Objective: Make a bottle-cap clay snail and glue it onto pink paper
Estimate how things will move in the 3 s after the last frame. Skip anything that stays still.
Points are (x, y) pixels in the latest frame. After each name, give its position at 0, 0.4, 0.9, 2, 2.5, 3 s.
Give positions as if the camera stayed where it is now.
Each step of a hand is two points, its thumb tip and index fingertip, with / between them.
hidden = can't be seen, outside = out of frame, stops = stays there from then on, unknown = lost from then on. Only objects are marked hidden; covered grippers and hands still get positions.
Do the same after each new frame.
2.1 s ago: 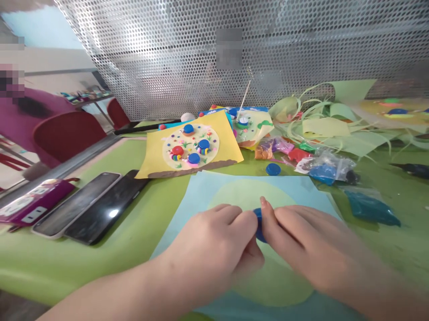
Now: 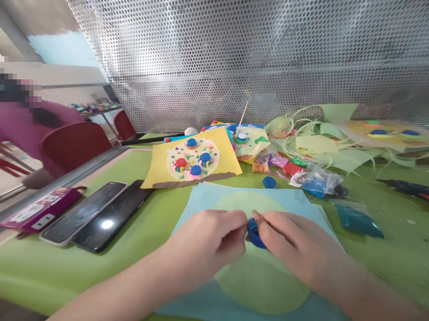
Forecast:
blue bottle cap: (255, 233) (254, 225) (266, 224) (269, 219) (337, 233) (275, 247)
left hand: (232, 234)/(228, 242) (231, 228)/(226, 234) (237, 216)/(232, 228) (255, 202)/(240, 229) (213, 166)/(211, 194) (250, 251)/(251, 259)
right hand: (269, 225)/(256, 231) (263, 223)/(253, 229) (264, 223)/(253, 222) (260, 208)/(251, 193) (323, 235)/(311, 193) (265, 293)/(255, 207)

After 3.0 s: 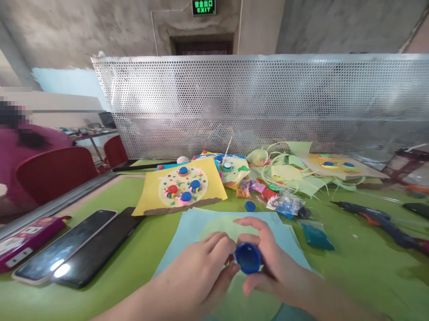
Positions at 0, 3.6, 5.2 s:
blue bottle cap: (248, 258) (290, 294) (262, 274)
left hand: (231, 264)/(231, 271) (268, 279)/(278, 281) (263, 289)/(252, 239)
right hand: (239, 291)/(234, 227) (260, 262)/(241, 237) (243, 276)/(240, 282)

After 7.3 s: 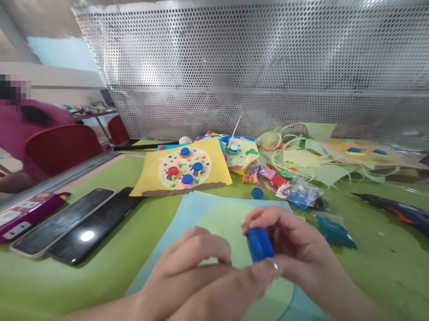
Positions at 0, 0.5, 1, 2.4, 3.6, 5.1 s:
blue bottle cap: (259, 244) (246, 219) (234, 205) stops
bag of purple clay: (254, 169) (254, 169) (254, 169) (247, 202) (243, 215) (248, 209)
right hand: (266, 258)/(255, 231) (252, 209)/(243, 208) (268, 182)/(267, 174) (242, 204)/(257, 215) (260, 195)/(238, 200) (249, 200)/(259, 203)

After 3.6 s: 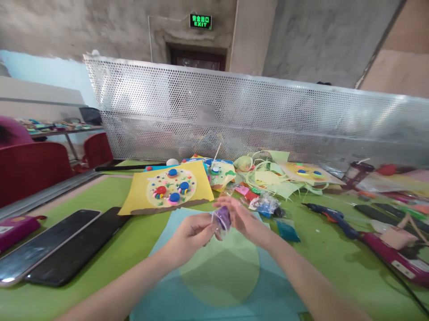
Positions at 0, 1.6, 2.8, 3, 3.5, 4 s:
bag of purple clay: (223, 219) (228, 215) (243, 199) (235, 204) (230, 207) (224, 227)
lump of purple clay: hidden hidden (173, 175) (192, 192) (217, 230) (217, 230)
left hand: (217, 224)/(217, 243) (214, 216)/(187, 179) (173, 175)/(167, 165) (184, 179)/(190, 180) (209, 213)/(215, 213) (210, 224)/(210, 233)
right hand: (233, 203)/(219, 210) (226, 207)/(234, 211) (238, 200)/(237, 193) (235, 204)/(233, 196) (230, 207)/(225, 197) (223, 215)/(219, 215)

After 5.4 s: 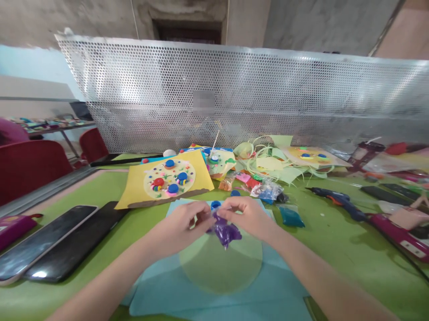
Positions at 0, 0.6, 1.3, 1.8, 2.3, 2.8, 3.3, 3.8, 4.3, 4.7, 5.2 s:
bag of purple clay: (226, 229) (216, 228) (224, 235) (248, 183) stops
lump of purple clay: (215, 220) (215, 220) (213, 222) (212, 224) (212, 219) (212, 221) (202, 215) (208, 210) (212, 213) (210, 221) (205, 217)
left hand: (212, 217)/(206, 226) (209, 214)/(196, 228) (215, 211)/(203, 229) (214, 231)/(218, 218) (215, 214)/(215, 211) (214, 222)/(219, 205) (203, 197)/(210, 200) (215, 212)/(219, 210) (219, 215)/(225, 219) (219, 207)/(225, 218) (217, 203)/(218, 216)
right hand: (218, 213)/(222, 221) (220, 209)/(213, 215) (221, 212)/(220, 223) (242, 188)/(244, 169) (219, 216)/(211, 210) (213, 222)/(210, 225) (243, 182)/(238, 184) (239, 194)/(231, 188) (219, 210)/(211, 208) (217, 213)/(213, 209) (229, 195)/(226, 199)

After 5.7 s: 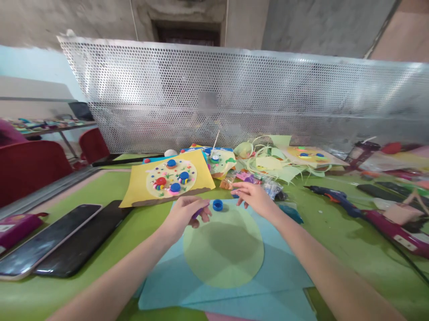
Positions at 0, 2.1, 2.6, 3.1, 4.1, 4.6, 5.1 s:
lump of purple clay: (199, 212) (173, 187) (180, 186) (196, 189) (236, 214) (229, 205) (213, 213)
left hand: (215, 199)/(209, 215) (171, 173)/(181, 180) (172, 176)/(189, 177) (201, 189)/(210, 177) (254, 305)/(248, 225) (238, 251)/(228, 197) (212, 218)/(218, 202)
right hand: (238, 192)/(229, 188) (254, 187)/(257, 198) unknown

